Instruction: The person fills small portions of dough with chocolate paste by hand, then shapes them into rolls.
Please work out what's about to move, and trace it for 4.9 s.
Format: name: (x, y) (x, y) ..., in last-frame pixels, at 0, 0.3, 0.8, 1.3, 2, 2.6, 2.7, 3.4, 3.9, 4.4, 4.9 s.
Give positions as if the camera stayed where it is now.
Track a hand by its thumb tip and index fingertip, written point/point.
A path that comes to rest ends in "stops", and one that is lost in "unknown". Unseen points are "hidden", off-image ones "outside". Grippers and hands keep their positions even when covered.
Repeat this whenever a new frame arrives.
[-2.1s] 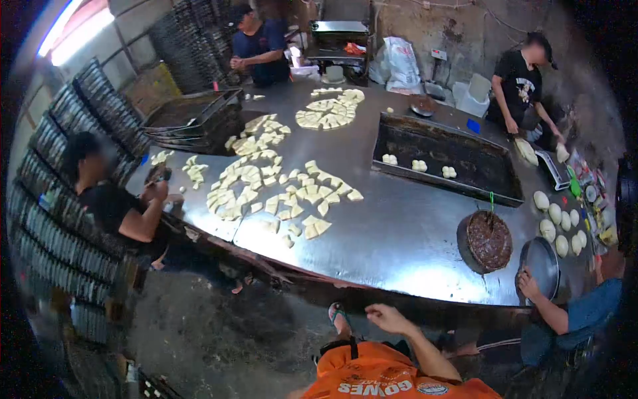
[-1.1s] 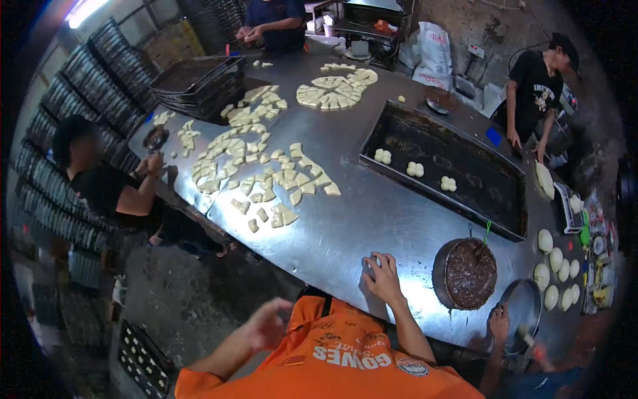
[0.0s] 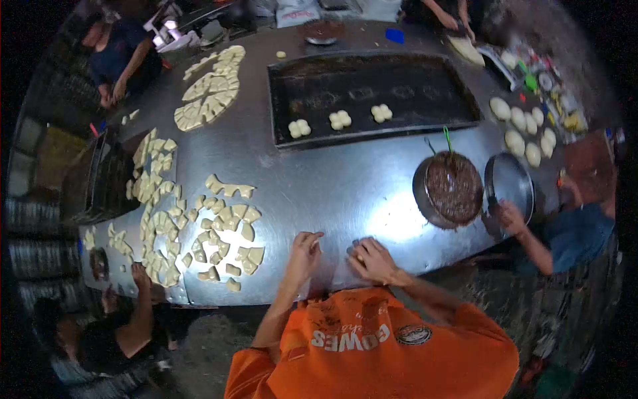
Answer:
small dough ball: (359, 257) hidden hidden hidden hidden (347, 191) stops
small dough ball: (315, 242) hidden hidden hidden hidden (317, 205) stops
left hand: (315, 246)/(317, 235) (332, 250)/(327, 243) (316, 260)/(311, 254) (323, 236)/(316, 232) (302, 239)/(297, 237) (267, 244)/(261, 235) (238, 254)/(231, 247) (298, 244)/(291, 242) (304, 247)/(300, 243) (320, 266)/(311, 261) (295, 247)/(288, 246)
right hand: (354, 258)/(356, 250) (338, 260)/(338, 252) (358, 237)/(358, 234) (341, 234)/(343, 232) (353, 230)/(354, 225) (289, 219)/(279, 215) (265, 237)/(253, 236) (363, 245)/(360, 239) (354, 241)/(356, 235) (358, 252)/(355, 247) (368, 222)/(368, 219)

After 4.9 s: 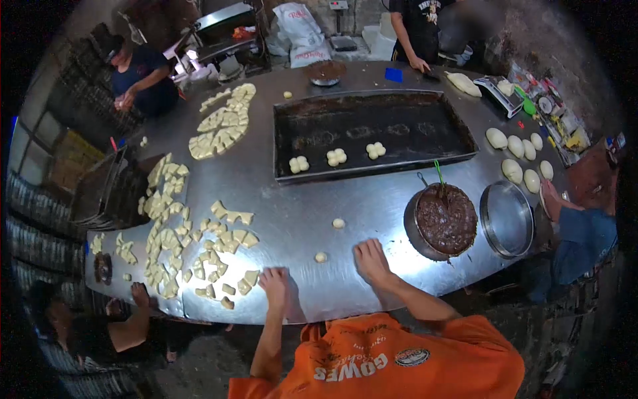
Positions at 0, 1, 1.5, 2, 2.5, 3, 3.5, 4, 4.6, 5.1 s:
small dough ball: hidden (361, 228) (380, 252) (426, 220) (417, 233) (363, 249) (365, 252) (344, 260) hidden hidden
left hand: (288, 273)/(282, 272) (361, 233)/(359, 224) (372, 249)/(373, 249) (379, 250)/(381, 242) (390, 253)/(390, 238) (339, 242)/(345, 231) (355, 267)/(353, 244) (343, 266)/(342, 253) (293, 273)/(290, 262) (311, 273)/(310, 261)
right hand: (358, 253)/(359, 250) (375, 261)/(371, 255) (390, 253)/(382, 243) (426, 227)/(425, 219) (427, 230)/(421, 224) (379, 254)/(370, 244) (361, 257)/(361, 249) (352, 267)/(351, 257) (341, 285)/(338, 279) (344, 270)/(342, 262)

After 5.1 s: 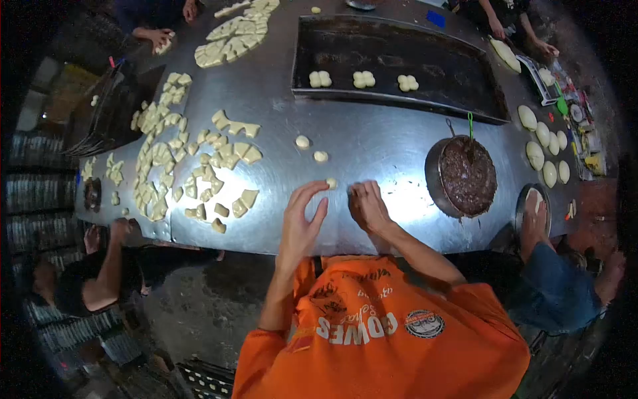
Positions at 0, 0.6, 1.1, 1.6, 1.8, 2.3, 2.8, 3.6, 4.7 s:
small dough ball: hidden (364, 203) (357, 194) (350, 186) stops
small dough ball: (331, 183) (311, 186) (336, 184) (401, 206) (451, 177) (440, 179) (372, 183) (337, 196) hidden
left hand: (324, 201)/(324, 186) (314, 192)/(312, 181) (331, 188)/(328, 182) (398, 216)/(395, 202) (399, 214)/(395, 197) (385, 200)/(384, 188) (352, 175)/(355, 160) (336, 203)/(338, 191) (260, 235)/(257, 226)
right hand: (354, 203)/(353, 194) (375, 200)/(377, 187) (338, 193)/(333, 177) (415, 207)/(410, 197) (452, 187)/(455, 176) (448, 179)/(443, 174) (396, 195)/(387, 179) (348, 207)/(349, 195) (310, 223)/(307, 216)

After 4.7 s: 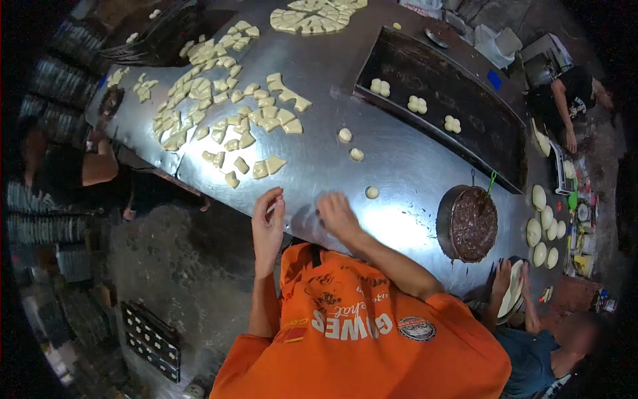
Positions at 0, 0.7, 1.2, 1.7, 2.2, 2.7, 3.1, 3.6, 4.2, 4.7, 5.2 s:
small dough ball: (357, 154) (357, 154) (357, 154) (395, 176) (424, 225) (463, 217) (458, 224) (461, 224) (435, 224) (397, 200) (354, 185)
left hand: (281, 201)/(281, 192) (303, 182)/(303, 172) (337, 174)/(336, 164) (394, 177)/(393, 167) (422, 222)/(421, 216) (425, 224)/(426, 214) (442, 228)/(447, 216) (459, 207)/(459, 198) (425, 219)/(432, 204) (391, 204)/(392, 194) (349, 183)/(344, 176)
right hand: (323, 211)/(323, 204) (329, 211)/(330, 201) (376, 203)/(380, 186) (407, 192)/(410, 179) (435, 227)/(429, 218) (462, 224)/(464, 220) (464, 227)/(462, 221) (460, 239)/(469, 227) (440, 235)/(443, 224) (410, 209)/(408, 201) (360, 193)/(360, 185)

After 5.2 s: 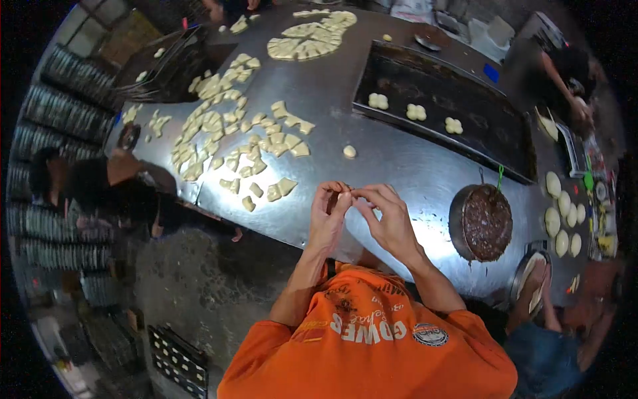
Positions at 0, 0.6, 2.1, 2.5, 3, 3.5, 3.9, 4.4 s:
small dough ball: (350, 152) (350, 152) (351, 153) (399, 194) (424, 228) (473, 224) (467, 225) (423, 204)
small dough ball: (352, 196) (339, 214) (389, 219) stops
left hand: (348, 195)/(343, 189) (275, 203)/(270, 193) (351, 156)/(347, 155) (393, 198)/(390, 190) (416, 228)/(417, 223) (416, 213)/(420, 206) (429, 220)/(434, 211) (403, 189)/(411, 181)
right hand: (358, 203)/(358, 195) (346, 220)/(346, 214) (386, 223)/(394, 213) (397, 199)/(399, 186) (430, 230)/(423, 221) (473, 229)/(474, 222) (470, 226)/(468, 220) (434, 219)/(433, 203)

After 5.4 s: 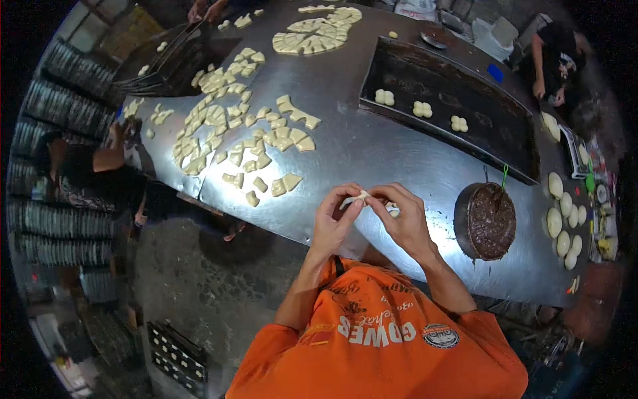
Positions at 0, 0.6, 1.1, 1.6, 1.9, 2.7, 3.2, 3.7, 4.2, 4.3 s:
small dough ball: (362, 197) hidden hidden hidden (364, 209) (390, 202) (382, 203) (378, 203) (489, 143) (491, 140)
small dough ball: (394, 216) (394, 216) (394, 216) (394, 216) (394, 215) (395, 204) (390, 206) (381, 205) (491, 149) (492, 144)
small dough ball: (387, 200) (387, 200) (387, 200) (387, 200) (387, 200) (390, 194) (384, 197) (380, 196) (490, 140) (492, 136)
small dough ball: (397, 202) (397, 202) (397, 202) (397, 202) (397, 202) (399, 196) (393, 200) (386, 198) (494, 143) (495, 139)
left hand: (360, 204)/(357, 191) (288, 208)/(279, 196) (279, 207)/(275, 198) (331, 201)/(324, 183) (366, 214)/(364, 193) (389, 209)/(396, 189) (381, 212)/(387, 191) (359, 201)/(354, 177) (357, 194)/(355, 180) (357, 194)/(355, 180)
right hand: (372, 202)/(372, 192) (340, 212)/(340, 209) (345, 227)/(341, 219) (350, 202)/(352, 192) (394, 220)/(405, 209) (397, 208)/(400, 191) (389, 213)/(390, 195) (369, 216)/(380, 192) (481, 146)/(488, 136) (486, 141)/(492, 133)

